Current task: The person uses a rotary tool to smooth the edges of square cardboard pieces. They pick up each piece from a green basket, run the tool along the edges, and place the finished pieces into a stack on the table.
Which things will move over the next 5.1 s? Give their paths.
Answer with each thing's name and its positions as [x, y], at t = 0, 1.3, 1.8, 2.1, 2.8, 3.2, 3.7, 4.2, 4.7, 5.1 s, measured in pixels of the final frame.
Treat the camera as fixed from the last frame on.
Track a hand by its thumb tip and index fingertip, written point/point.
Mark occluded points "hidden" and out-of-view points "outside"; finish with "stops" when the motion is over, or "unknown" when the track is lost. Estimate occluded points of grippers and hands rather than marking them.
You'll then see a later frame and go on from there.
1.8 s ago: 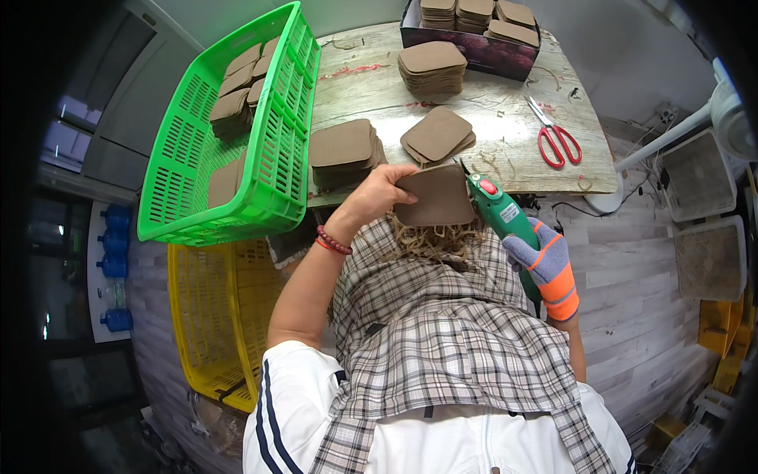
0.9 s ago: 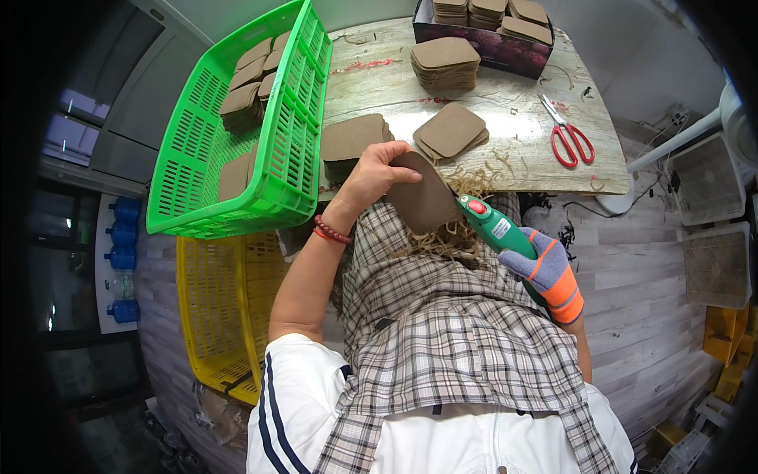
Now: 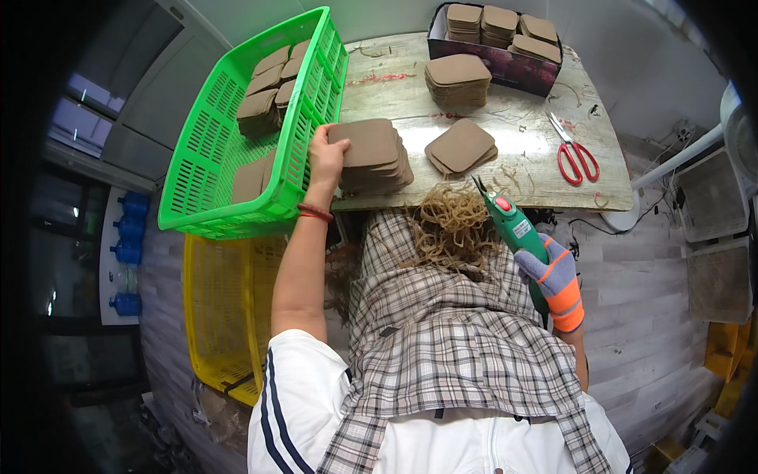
green electric cutter: [516, 230] [543, 219] [547, 217] [553, 212] [526, 228] [524, 227] [509, 236] [505, 238] [512, 235] [525, 226]
brown square cardboard piece: [461, 145] [479, 130] [495, 152] [499, 179] [458, 180] [464, 208] [435, 186] [449, 219] [378, 149] [365, 142]
left hand: [350, 140]/[340, 124] [481, 147]/[471, 131] [499, 170]/[493, 153] [498, 194]/[495, 175] [438, 188]/[451, 168] [444, 211]/[457, 195] [423, 175]/[424, 161] [446, 206]/[453, 194] [368, 144]/[365, 128] [407, 130]/[406, 106]
right hand: [516, 256]/[521, 243] [538, 241]/[542, 234] [542, 237]/[546, 235] [550, 234]/[549, 231] [525, 256]/[531, 241] [523, 252]/[527, 242] [513, 261]/[516, 248] [507, 266]/[510, 250] [514, 261]/[517, 247] [525, 251]/[529, 242]

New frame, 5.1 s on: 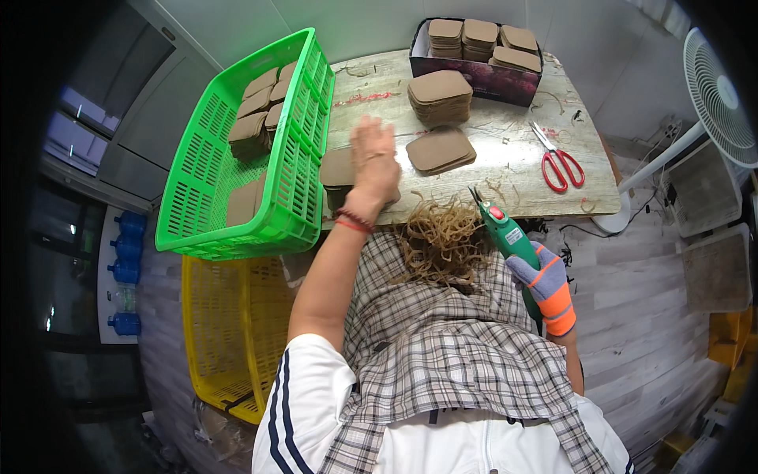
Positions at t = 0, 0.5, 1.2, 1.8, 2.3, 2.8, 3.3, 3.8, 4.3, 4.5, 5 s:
green electric cutter: [509, 237] [524, 232] [526, 227] [537, 220] [518, 235] [505, 238] [491, 249] [490, 250] [504, 240] [514, 240] [527, 232]
brown square cardboard piece: [439, 148] [465, 155] [462, 144] [484, 187] [442, 188] [441, 226] [406, 209] [429, 238] [347, 160] [353, 161] [353, 161]
left hand: [390, 149]/[389, 125] [445, 171]/[430, 151] [462, 159]/[455, 146] [483, 198]/[479, 183] [427, 195]/[432, 175] [428, 229]/[436, 215] [404, 195]/[405, 183] [433, 228]/[440, 215] [339, 157]/[332, 140] [339, 158]/[329, 133] [454, 173]/[435, 159]
right hand: [510, 261]/[514, 252] [522, 252]/[525, 247] [523, 248]/[525, 244] [533, 241]/[536, 238] [518, 259]/[521, 249] [505, 263]/[509, 252] [495, 275]/[498, 260] [492, 277]/[495, 260] [504, 266]/[507, 254] [513, 263]/[515, 252] [524, 253]/[529, 245]

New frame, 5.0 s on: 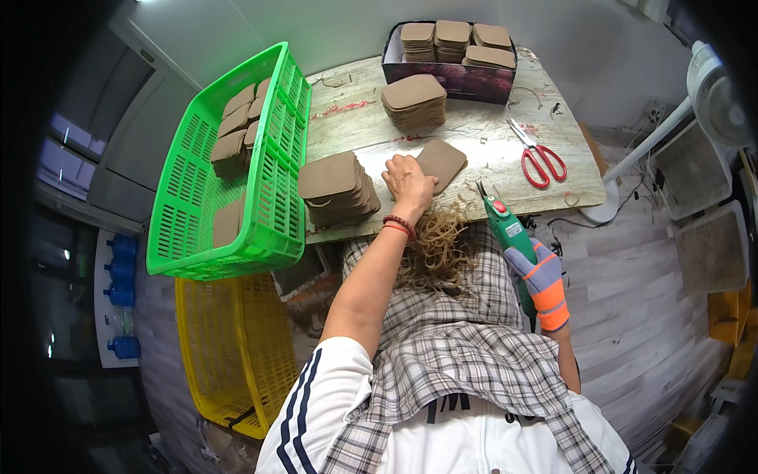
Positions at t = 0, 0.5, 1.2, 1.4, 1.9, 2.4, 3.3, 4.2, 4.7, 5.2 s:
green electric cutter: [509, 231] [513, 226] [512, 224] [518, 220] [503, 236] [492, 241] [480, 249] [496, 235] [510, 233] [511, 226]
brown square cardboard piece: [438, 165] [433, 149] [452, 172] [461, 190] [425, 191] [430, 221] [407, 218] [323, 172] stops
brown square cardboard piece: hidden hidden [427, 175] [427, 175] [427, 175] [427, 175] [427, 175] [427, 175] [436, 167] [428, 153]
left hand: [434, 177]/[414, 165] [440, 165]/[433, 152] [457, 187]/[452, 169] [462, 204]/[462, 187] [411, 203]/[419, 181] [415, 228]/[426, 211] [404, 204]/[405, 192] [309, 169]/[298, 155] [434, 182]/[413, 169] [436, 166]/[430, 154]
right hand: [508, 253]/[513, 244] [511, 246]/[514, 248] [510, 246]/[515, 242] [514, 243]/[517, 241] [505, 259]/[507, 251] [494, 266]/[500, 252] [486, 274]/[487, 262] [498, 260]/[499, 249] [509, 254]/[514, 245] [509, 248]/[511, 245]

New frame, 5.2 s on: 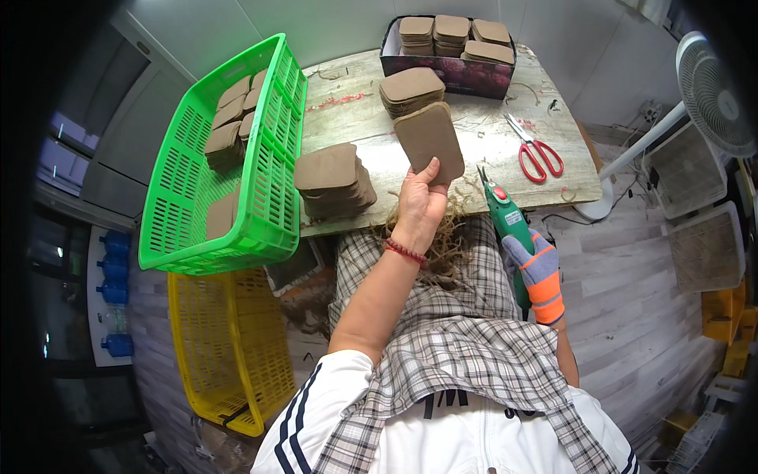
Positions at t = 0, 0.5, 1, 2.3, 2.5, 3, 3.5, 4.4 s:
green electric cutter: [508, 219] [509, 219] [523, 212] [484, 236] [477, 242] [471, 243] [486, 231] [486, 230]
brown square cardboard piece: [429, 143] [449, 160] [463, 186] [400, 199] [399, 203] [422, 243] [318, 167] [327, 168]
left hand: [433, 159]/[426, 147] [452, 172]/[447, 159] [458, 199]/[456, 183] [390, 191]/[390, 177] [394, 190]/[396, 177] [425, 230]/[434, 210] [298, 162]/[295, 150] [315, 201]/[314, 196]
right hand: [507, 241]/[508, 238] [506, 240]/[512, 236] [523, 234]/[522, 234] [487, 261]/[490, 249] [481, 267]/[483, 253] [476, 269]/[479, 254] [490, 253]/[491, 245] [489, 250]/[492, 245]

